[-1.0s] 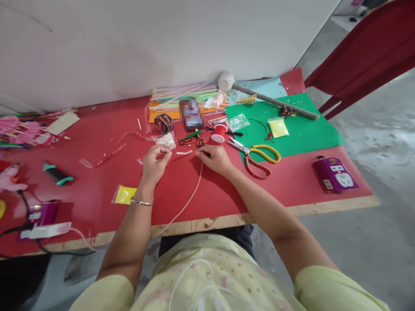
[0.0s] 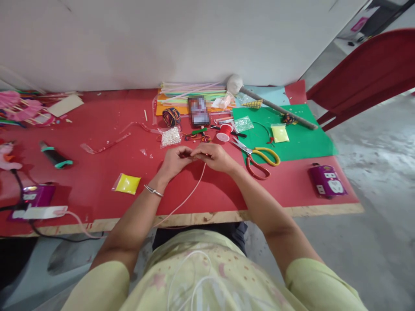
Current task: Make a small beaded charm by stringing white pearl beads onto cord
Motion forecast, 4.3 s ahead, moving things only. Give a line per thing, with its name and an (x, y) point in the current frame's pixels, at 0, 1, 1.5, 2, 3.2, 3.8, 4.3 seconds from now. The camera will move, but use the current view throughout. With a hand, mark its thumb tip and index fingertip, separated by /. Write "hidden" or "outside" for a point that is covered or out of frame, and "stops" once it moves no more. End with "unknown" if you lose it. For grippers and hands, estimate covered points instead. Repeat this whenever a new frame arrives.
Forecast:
white pearl bead string: (192, 157) (191, 159) (192, 160) (200, 157) (203, 163) (211, 159) (207, 150)
left hand: (196, 158)/(195, 155) (190, 152)/(186, 152) (189, 152)/(186, 153) (199, 159)/(196, 160) (196, 155)/(200, 150) (204, 151)/(204, 152) (199, 149)/(196, 146)
right hand: (198, 155)/(191, 157) (191, 161)/(190, 153) (193, 161)/(192, 158) (205, 161)/(192, 144) (198, 155)/(197, 151) (210, 149)/(209, 153) (208, 147)/(208, 150)

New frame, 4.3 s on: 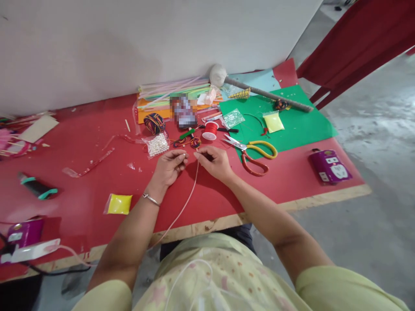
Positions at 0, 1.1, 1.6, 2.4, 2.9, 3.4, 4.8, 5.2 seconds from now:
right hand: (196, 154)/(197, 156) (196, 155)/(195, 157) (196, 156)/(195, 158) (193, 162)/(194, 164) stops

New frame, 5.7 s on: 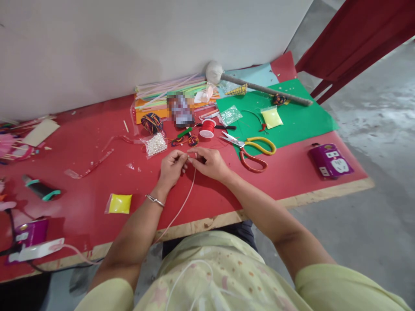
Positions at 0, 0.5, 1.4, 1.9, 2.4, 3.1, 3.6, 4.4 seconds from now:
left hand: (187, 154)/(187, 160) (191, 154)/(190, 161) (187, 148)/(184, 148) (187, 150)/(184, 147) (190, 152)/(187, 148) (192, 153)/(188, 150) (191, 151)/(188, 148) (190, 153)/(191, 155)
right hand: (191, 159)/(188, 154) (196, 159)/(186, 150) (194, 153)/(192, 154) (193, 151)/(192, 154) (193, 154)/(191, 156) (194, 154)/(191, 156) (195, 153)/(190, 151) (197, 153)/(189, 152)

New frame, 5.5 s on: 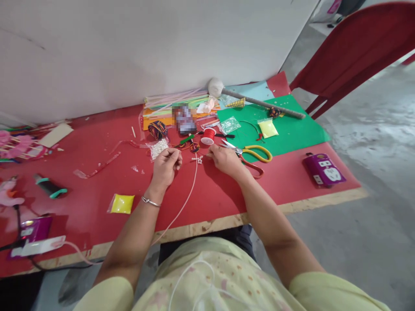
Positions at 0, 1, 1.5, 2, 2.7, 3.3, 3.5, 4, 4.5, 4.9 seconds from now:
white pearl bead string: (197, 160) (190, 166) (186, 167) (189, 175) (186, 172) (189, 170) (190, 171) (186, 171) stops
left hand: (179, 152)/(177, 153) (172, 156)/(173, 153) (179, 159)/(180, 158) (197, 169)/(196, 169) (188, 166)/(186, 169) (190, 163)/(190, 162) (190, 163)/(191, 162) (187, 161)/(185, 165) (189, 162)/(186, 166) (185, 160)/(184, 163)
right hand: (211, 154)/(210, 152) (205, 156)/(202, 156) (204, 156)/(197, 158) (193, 164)/(187, 165) (192, 165)/(188, 166) (192, 160)/(193, 162) (192, 163)/(193, 166) (195, 170)/(191, 169) (190, 166)/(188, 167) (191, 162)/(191, 165)

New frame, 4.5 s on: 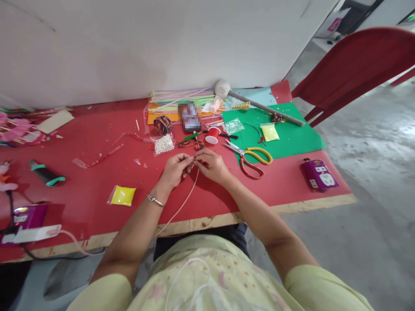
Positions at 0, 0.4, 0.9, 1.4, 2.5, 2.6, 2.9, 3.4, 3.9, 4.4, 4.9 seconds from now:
dark beaded cord charm: (276, 117) (276, 117) (276, 117) (276, 117) (276, 117) (276, 117) (278, 115) (221, 150) (197, 164) (195, 170) (193, 170)
left hand: (195, 158)/(191, 162) (192, 156)/(189, 159) (190, 155)/(188, 158) (192, 157)/(189, 157) (197, 162)/(192, 160) (196, 160)/(191, 159) (193, 158)/(188, 156) (193, 158)/(187, 156) stops
right hand: (196, 161)/(194, 163) (198, 158)/(197, 161) (200, 154)/(200, 157) (199, 154)/(200, 158) (217, 145)/(215, 145) (252, 123)/(250, 124) (276, 116)/(284, 116) (222, 155)/(221, 141) (199, 167)/(198, 160) (196, 174)/(195, 170) (195, 175)/(197, 169)

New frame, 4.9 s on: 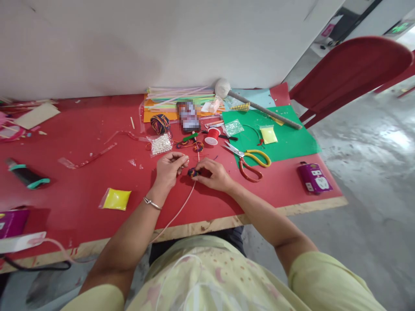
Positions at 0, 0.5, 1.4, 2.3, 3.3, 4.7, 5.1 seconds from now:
white pearl bead string: (183, 166) (182, 166) (185, 161) (182, 164) (191, 162) (192, 162) (189, 164)
left hand: (188, 157)/(184, 156) (187, 158)/(183, 157) (185, 155)/(181, 155) (185, 157)/(181, 155) (188, 156)/(183, 156) (194, 162)/(193, 161) (189, 157)/(188, 157)
right hand: (195, 178)/(197, 172) (197, 170)/(195, 169) (195, 150)/(195, 156) (187, 164)/(185, 159) (198, 150)/(196, 157) (189, 158)/(189, 158) (187, 165)/(188, 156)

